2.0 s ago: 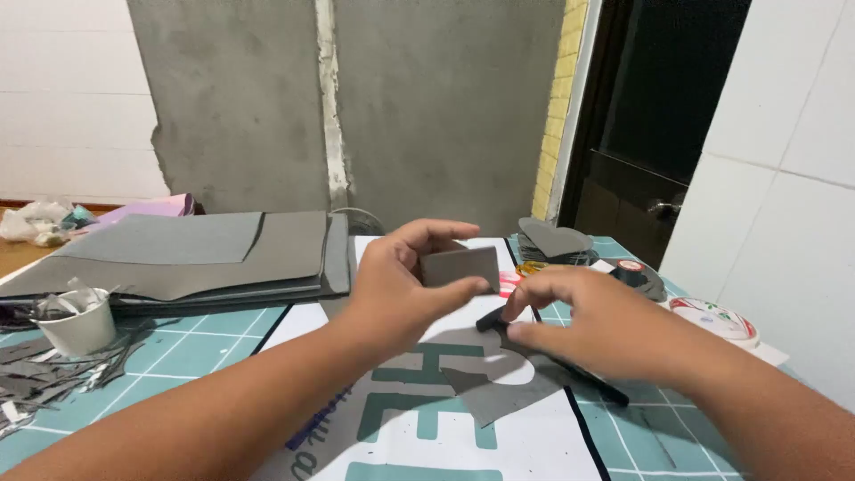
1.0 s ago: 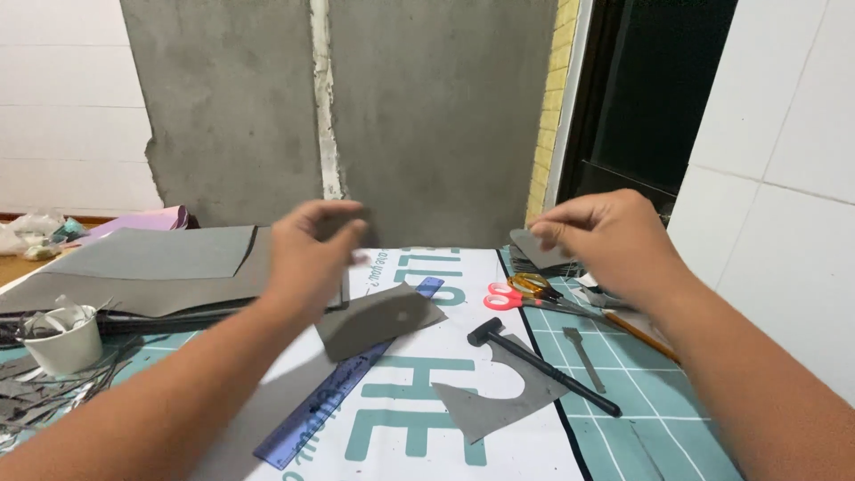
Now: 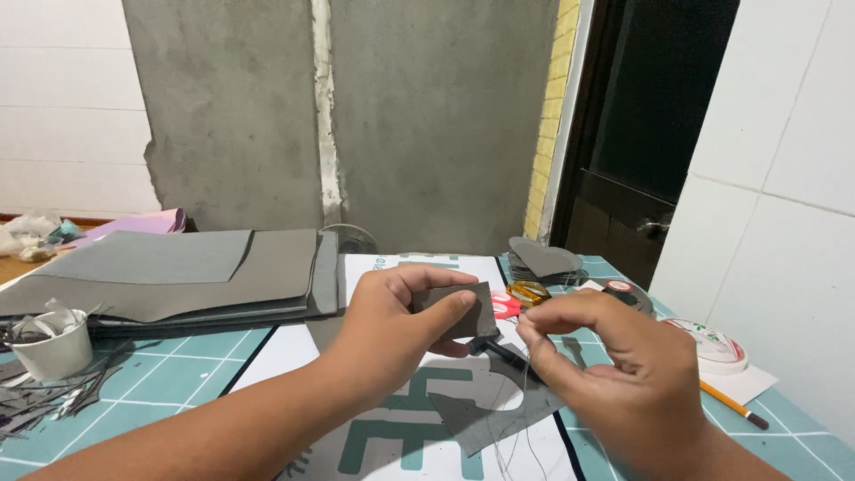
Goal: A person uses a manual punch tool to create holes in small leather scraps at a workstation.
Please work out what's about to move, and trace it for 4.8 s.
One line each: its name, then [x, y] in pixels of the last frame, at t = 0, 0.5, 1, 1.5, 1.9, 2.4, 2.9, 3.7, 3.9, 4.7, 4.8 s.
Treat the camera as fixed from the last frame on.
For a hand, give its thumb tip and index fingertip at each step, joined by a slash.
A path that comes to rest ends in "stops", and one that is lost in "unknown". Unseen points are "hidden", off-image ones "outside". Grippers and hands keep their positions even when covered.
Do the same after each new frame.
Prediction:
small gray stitched leather piece: [461, 310] [466, 314] [467, 317] [468, 320] [468, 321] [468, 322] [469, 324] [473, 320] [475, 328] [479, 344] [480, 345]
needle with thread: [517, 318] [513, 320] [513, 321] [513, 322] [514, 326] [515, 325] [512, 328] [500, 345] [506, 334] [604, 258] [616, 243]
left hand: [472, 296]/[481, 286] [478, 300]/[488, 292] [481, 304]/[490, 295] [481, 307]/[494, 300] [484, 309]/[496, 299] [484, 309]/[496, 300] [485, 312]/[495, 304] [479, 303]/[489, 299] [484, 312]/[493, 305] [485, 328]/[497, 320] [485, 330]/[497, 321]
right hand: [525, 338]/[528, 321] [526, 341]/[526, 324] [527, 338]/[527, 323] [525, 343]/[526, 325] [526, 342]/[529, 332] [526, 344]/[529, 334] [527, 341]/[527, 341] [526, 313]/[510, 300] [511, 336]/[497, 329] [641, 241]/[644, 240] [667, 228]/[663, 216]

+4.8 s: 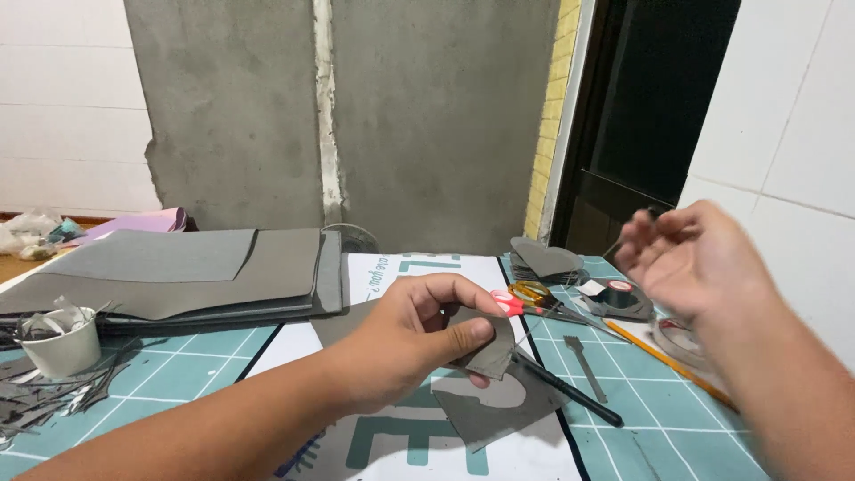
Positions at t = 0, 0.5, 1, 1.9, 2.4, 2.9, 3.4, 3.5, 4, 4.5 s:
small gray stitched leather piece: [485, 342] [485, 344] [490, 349] [464, 317] [497, 273] [489, 276] [351, 233] [334, 227] [392, 234] [496, 281]
needle with thread: [617, 243] [657, 233] [670, 262] [508, 302] [539, 303] [502, 344] [551, 314] [564, 312] [535, 316] [521, 332]
left hand: [490, 328]/[501, 319] [489, 331]/[500, 324] [495, 342]/[511, 329] [478, 297]/[479, 297] [473, 296]/[478, 253] [471, 298]/[478, 236] [328, 251]/[351, 224] [322, 249]/[340, 217] [410, 255]/[409, 218] [482, 333]/[498, 267]
right hand: [668, 228]/[664, 216] [702, 248]/[685, 231] [705, 257]/[717, 243] [519, 299]/[511, 303] [562, 316]/[560, 313] [518, 357]/[508, 343] [568, 323]/[565, 315] [585, 320]/[580, 309] [543, 323]/[542, 310] [527, 328]/[527, 348]

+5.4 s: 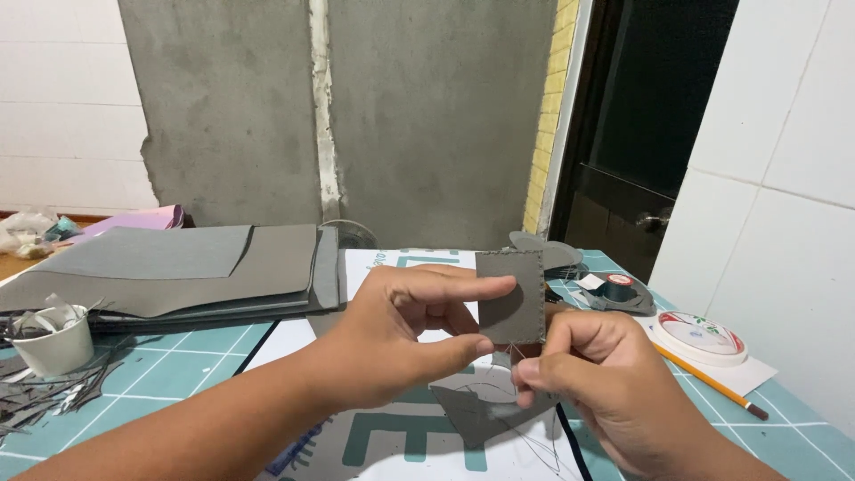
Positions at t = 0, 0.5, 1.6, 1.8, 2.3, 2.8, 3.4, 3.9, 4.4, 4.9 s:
small gray stitched leather piece: [510, 297] [510, 297] [516, 307] [527, 303] [522, 358] [530, 301] [526, 290] [531, 317] [541, 335] [507, 290]
needle with thread: [512, 355] [514, 355] [514, 356] [517, 361] [522, 337] [526, 312] [498, 340] [494, 353] [494, 362] hidden
left hand: [491, 350]/[514, 283] [489, 350]/[510, 281] [497, 354]/[523, 296] [498, 355]/[533, 312] [495, 365]/[473, 374] [488, 295]/[472, 330] [491, 321]/[494, 303] [492, 340]/[502, 322] [497, 330]/[495, 339] [474, 301]/[474, 311]
right hand: [519, 364]/[550, 379] [515, 365]/[547, 379] [510, 364]/[545, 383] [517, 361]/[522, 371] [540, 337]/[524, 317] [530, 311]/[530, 327] [508, 349]/[501, 304] [523, 376]/[491, 315] [521, 367]/[506, 347] [568, 347]/[556, 279]

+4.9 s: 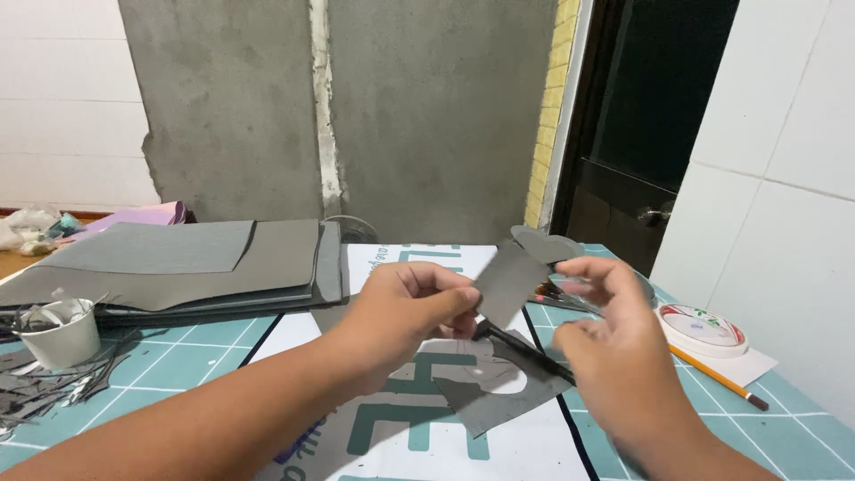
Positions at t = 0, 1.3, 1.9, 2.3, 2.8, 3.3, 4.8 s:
small gray stitched leather piece: [509, 283] [485, 298] [397, 236] [338, 212] [345, 209] [338, 202] [405, 239]
left hand: [476, 294]/[475, 304] [478, 333]/[476, 329] [387, 264]/[380, 240] [323, 245]/[337, 234] [336, 235]/[343, 223] [329, 227]/[334, 219] [412, 259]/[395, 259]
right hand: [570, 339]/[558, 272] [527, 345]/[522, 352] [529, 331]/[524, 330] [531, 328]/[526, 339] [535, 324]/[534, 341] [526, 329]/[525, 345] [519, 323]/[515, 344]

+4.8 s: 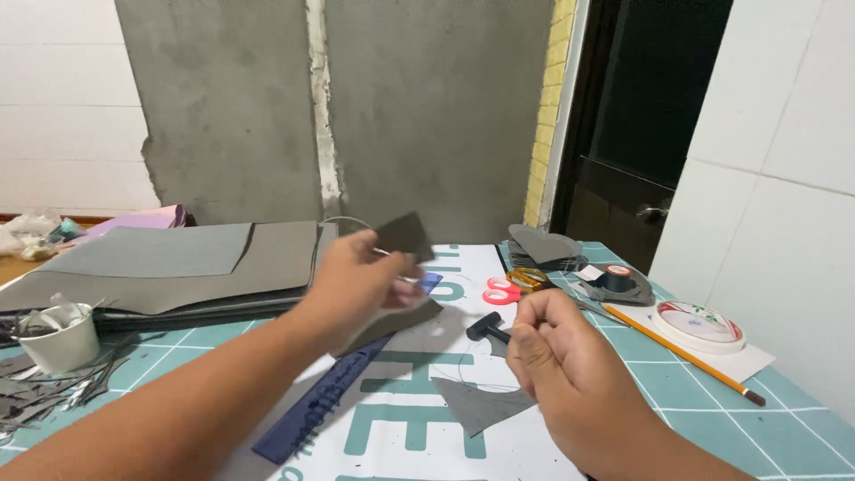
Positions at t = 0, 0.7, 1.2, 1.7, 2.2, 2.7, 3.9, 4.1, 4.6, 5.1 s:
small gray stitched leather piece: [403, 240] [462, 276] [465, 278] [469, 284] [471, 291] [480, 321] [463, 309] [463, 311] [465, 309] [486, 319]
needle with thread: [508, 331] [524, 298] [502, 322] [502, 321] [503, 325] [520, 330] [501, 332] [498, 332] [505, 330] [497, 343]
left hand: [411, 260]/[394, 260] [473, 291]/[480, 315] [480, 298]/[483, 307] [486, 308]/[491, 302] [487, 311]/[492, 305] [485, 326]/[510, 314] [481, 316]/[479, 305] [481, 316]/[482, 308] [482, 318]/[492, 305] [475, 326]/[489, 317]
right hand: [518, 322]/[514, 344] [544, 306]/[542, 304] [511, 325]/[506, 332] [510, 323]/[509, 336] [508, 326]/[511, 339] [523, 338]/[505, 342] [508, 332]/[498, 360] [503, 334]/[495, 363] [510, 338]/[506, 362] [506, 338]/[494, 343]

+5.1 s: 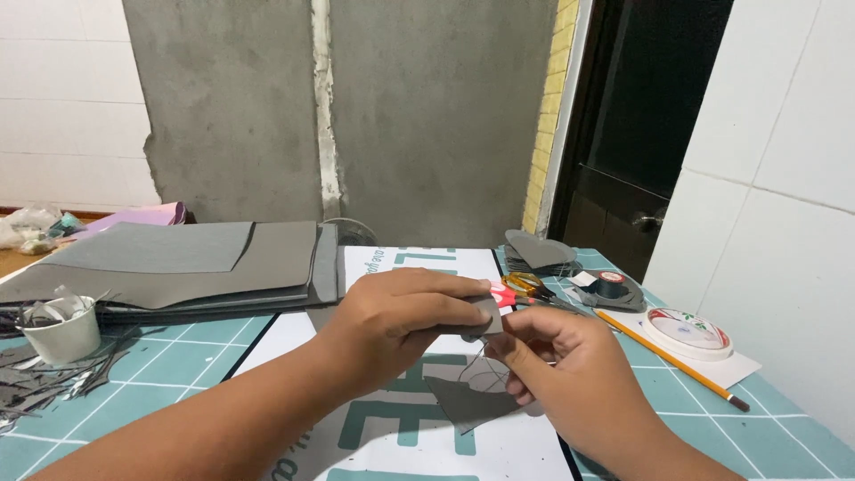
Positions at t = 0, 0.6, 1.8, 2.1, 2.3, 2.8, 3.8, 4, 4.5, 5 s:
small gray stitched leather piece: [474, 318] [492, 335] [460, 312] [464, 323] [452, 308] [450, 322] [406, 278] [377, 260] [333, 250] [332, 249]
needle with thread: [485, 342] [490, 356] [497, 323] [496, 322] [491, 327] [476, 341] [511, 345] [505, 343] [497, 332] [491, 337]
left hand: [464, 324]/[477, 315] [461, 322]/[492, 329] [473, 303]/[487, 292] [477, 322]/[492, 311] [465, 300]/[476, 297] [465, 317]/[474, 321] [419, 276]/[428, 284] [387, 257]/[394, 261] [342, 240]/[339, 233] [339, 241]/[342, 237]
right hand: [494, 338]/[482, 342] [506, 345]/[489, 361] [501, 323]/[491, 337] [501, 318]/[503, 344] [550, 285]/[546, 292] [488, 339]/[478, 303] [552, 283]/[543, 303] [534, 293]/[535, 312] [502, 322]/[503, 340] [495, 332]/[494, 353]

